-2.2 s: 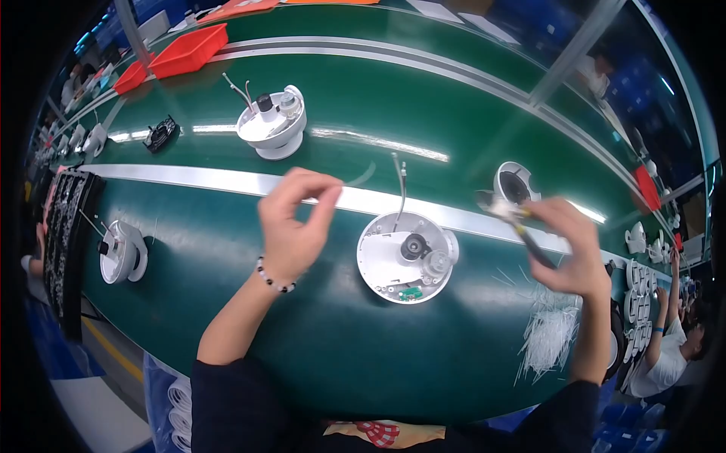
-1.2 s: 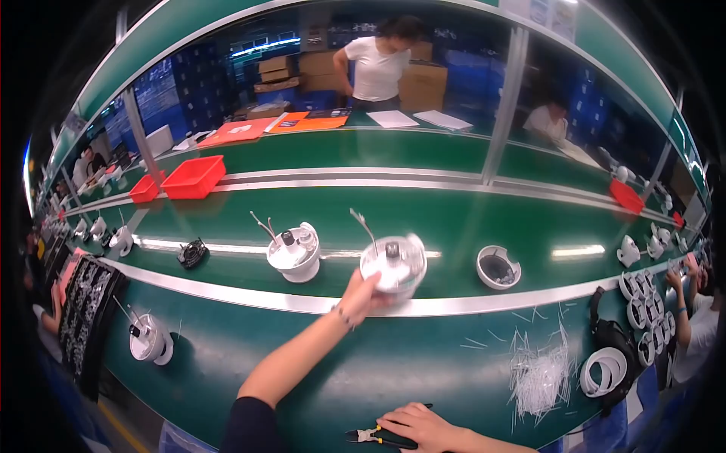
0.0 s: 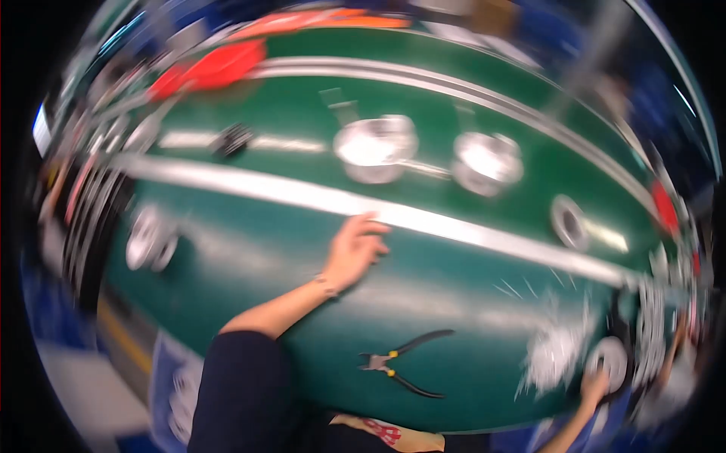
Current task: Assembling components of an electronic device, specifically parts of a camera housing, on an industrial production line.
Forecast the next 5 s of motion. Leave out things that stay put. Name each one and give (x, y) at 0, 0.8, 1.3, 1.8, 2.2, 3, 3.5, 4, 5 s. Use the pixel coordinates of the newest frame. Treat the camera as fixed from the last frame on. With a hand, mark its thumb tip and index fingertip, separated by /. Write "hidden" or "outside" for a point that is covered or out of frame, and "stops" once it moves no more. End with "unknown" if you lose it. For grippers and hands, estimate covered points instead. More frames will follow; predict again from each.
stack of white rings: (607, 362) (607, 362) (607, 362) (607, 362) (607, 362) (611, 353) (615, 354) (315, 246) (246, 236)
stack of white rings: hidden (210, 411) (221, 398) (357, 281) (616, 280) (600, 275) stops
stack of white rings: hidden (182, 390) hidden hidden hidden hidden hidden hidden (164, 374)
left hand: (374, 243)/(373, 216) (227, 417)/(216, 418) (226, 407)/(224, 403) (279, 289)/(322, 274) (600, 263)/(597, 259) (591, 277)/(602, 235) (356, 240)/(362, 191) (254, 247)/(241, 212) (172, 385)/(155, 378)
right hand: (587, 374)/(597, 364) (386, 387)/(363, 373) (406, 402)/(397, 390) (489, 377)/(491, 289) (626, 303)/(613, 284) (578, 365)/(587, 369) (590, 377)/(597, 369) (344, 298)/(335, 295) unknown

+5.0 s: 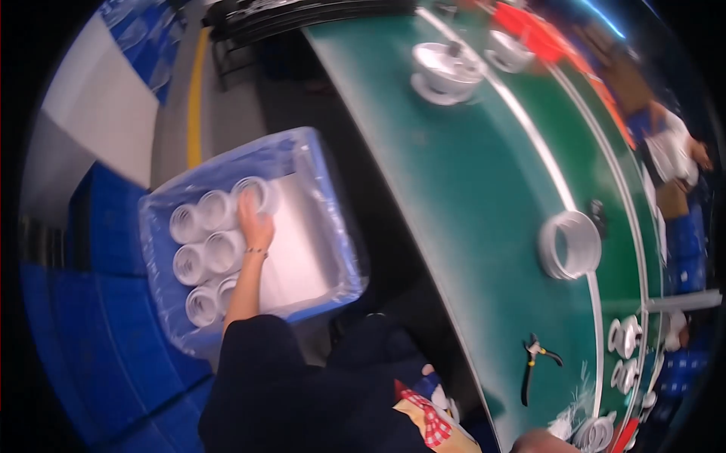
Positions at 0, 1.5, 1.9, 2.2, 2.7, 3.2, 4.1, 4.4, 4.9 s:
stack of white rings: (254, 197) (397, 324) (565, 448) outside outside outside stops
single white ring: hidden hidden hidden hidden (539, 447) (559, 415) outside outside outside
left hand: (257, 216)/(245, 195) (504, 272)/(527, 244) (565, 432)/(571, 427) outside/(548, 445) (541, 452)/(549, 444) (556, 447)/(562, 440) (569, 389)/(583, 371) (574, 402)/(588, 391) (580, 388)/(595, 383)

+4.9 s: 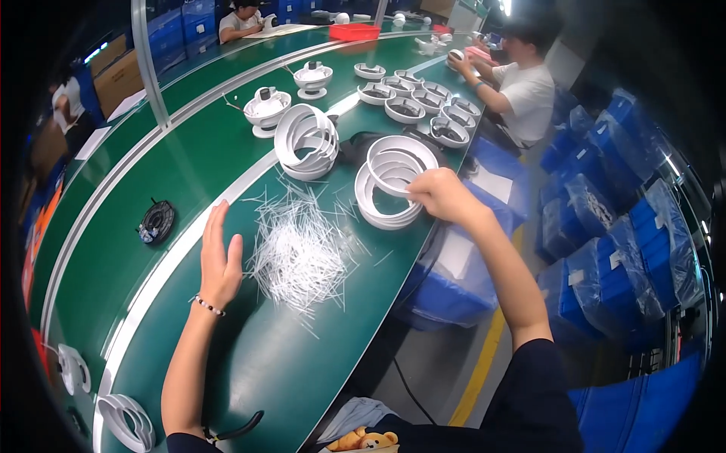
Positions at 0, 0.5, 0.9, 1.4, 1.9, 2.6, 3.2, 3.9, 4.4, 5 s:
stack of white rings: hidden hidden hidden hidden outside outside outside (180, 288) (234, 210) (168, 264)
black round camera module: (155, 222) (155, 222) (155, 222) (172, 202) outside hidden hidden hidden hidden hidden
left hand: (239, 236)/(228, 203) (191, 336)/(162, 294) unknown
right hand: (413, 199)/(413, 193) (419, 204)/(421, 195) (326, 196)/(321, 175) (191, 204)/(185, 189) outside outside outside (203, 323)/(197, 265) (243, 196)/(252, 191) outside

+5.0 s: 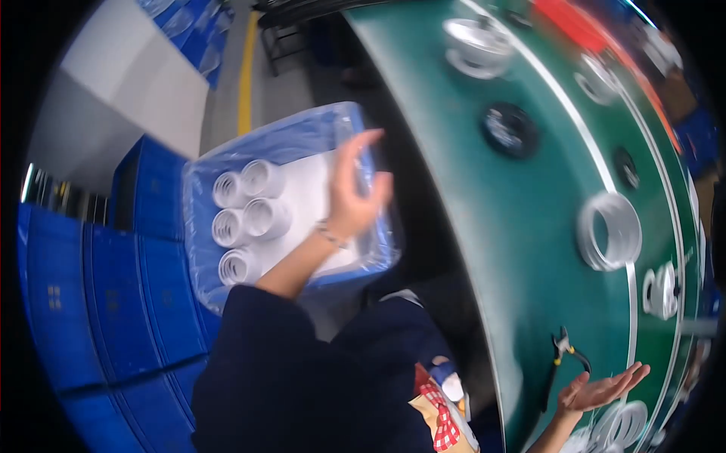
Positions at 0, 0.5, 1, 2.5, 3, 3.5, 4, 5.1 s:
black and yellow cutters: (564, 357) (564, 357) (564, 357) (564, 357) (542, 341) (639, 422) (645, 316) (630, 270)
white camera housing with wires: (661, 290) (661, 290) (661, 290) (661, 290) (650, 336) (650, 329) (624, 308) (634, 261)
stack of white rings: (265, 217) (269, 220) (375, 132) (612, 331) stops
left hand: (384, 175)/(374, 136) (292, 232)/(289, 230) (440, 257)/(443, 247) (676, 287)/(687, 262) (654, 326)/(645, 326) (650, 318)/(651, 306) (627, 276)/(627, 267) (618, 233)/(617, 229)
right hand: (594, 372)/(637, 369) (543, 341)/(578, 326) (541, 366)/(588, 356) (536, 382)/(589, 342) (525, 383)/(563, 351) (631, 430)/(663, 415) (650, 348)/(665, 320) (640, 301)/(651, 283)

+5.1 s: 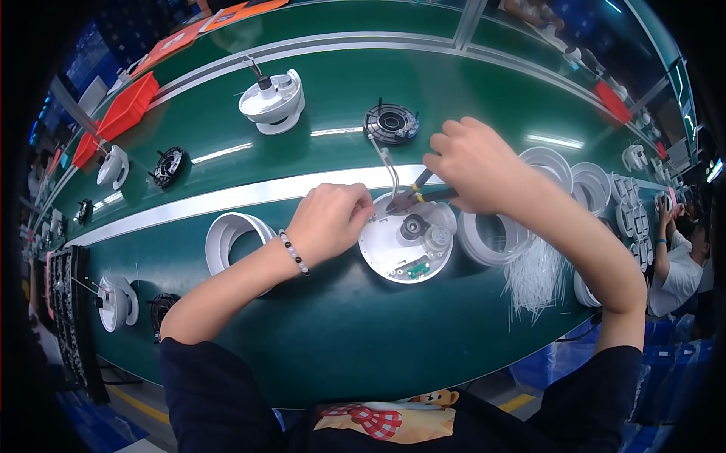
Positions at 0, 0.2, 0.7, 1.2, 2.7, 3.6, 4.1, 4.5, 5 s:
black and yellow cutters: (417, 195) (443, 183) (704, 287) (377, 379) (316, 362) (321, 364) (336, 44) (340, 55) outside
white camera housing with wires: (406, 238) (392, 248) (392, 248) (371, 132) (381, 37) stops
black round camera module: (390, 122) (390, 122) (390, 122) (390, 122) (120, 211) (133, 287) stops
left hand: (367, 211)/(361, 207) (354, 206)/(351, 206) (361, 203)/(373, 128) (342, 138)/(356, 142) (97, 208)/(102, 185) (207, 82)/(215, 72) (305, 74)/(306, 75) (314, 73)/(315, 75) (277, 148)/(287, 150)
right hand: (462, 192)/(448, 166) (491, 186)/(484, 158) (685, 289)/(710, 247) (401, 385)/(394, 349) (346, 368)/(336, 333) (429, 346)/(373, 251) (368, 32)/(353, 21) (367, 42)/(357, 35) outside

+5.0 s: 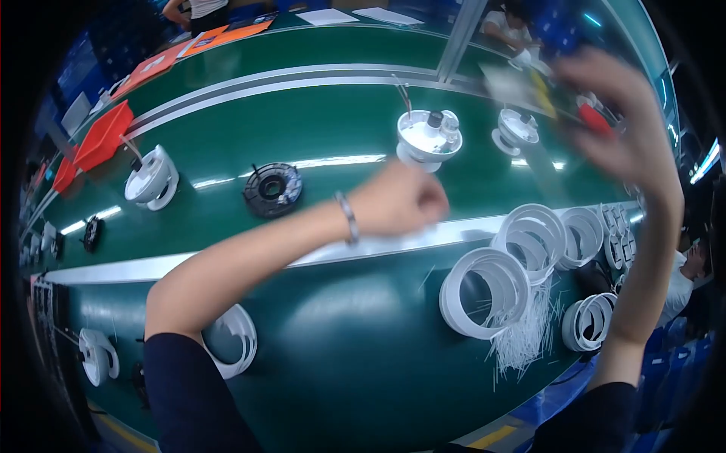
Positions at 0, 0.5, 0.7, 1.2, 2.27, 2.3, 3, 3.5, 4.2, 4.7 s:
black and yellow cutters: (539, 91) (365, 445) (322, 414) (303, 408) (301, 421) (308, 418) (318, 325) (285, 321) outside (322, 436)
white camera housing with wires: (151, 178) (151, 178) (151, 178) (151, 178) (180, 162) (185, 158) (297, 362) (277, 363) (260, 407) (260, 407)
black round camera module: (272, 189) (272, 189) (280, 187) (224, 186) (91, 328) stops
left hand: (440, 214)/(440, 213) (372, 355)/(386, 331) (270, 188)/(265, 171) (220, 177)/(219, 161) (164, 168)/(168, 161) (171, 168)/(174, 157) (253, 357)/(240, 295) (230, 334)/(233, 328) (415, 341)/(443, 339) (261, 324)/(246, 276)
right hand: (583, 142)/(566, 82) (391, 448)/(374, 415) (349, 425)/(335, 394) (324, 422)/(310, 389) (324, 424)/(308, 400) (329, 425)/(315, 400) (371, 329)/(331, 293) (326, 324)/(292, 291) outside (346, 444)/(327, 417)

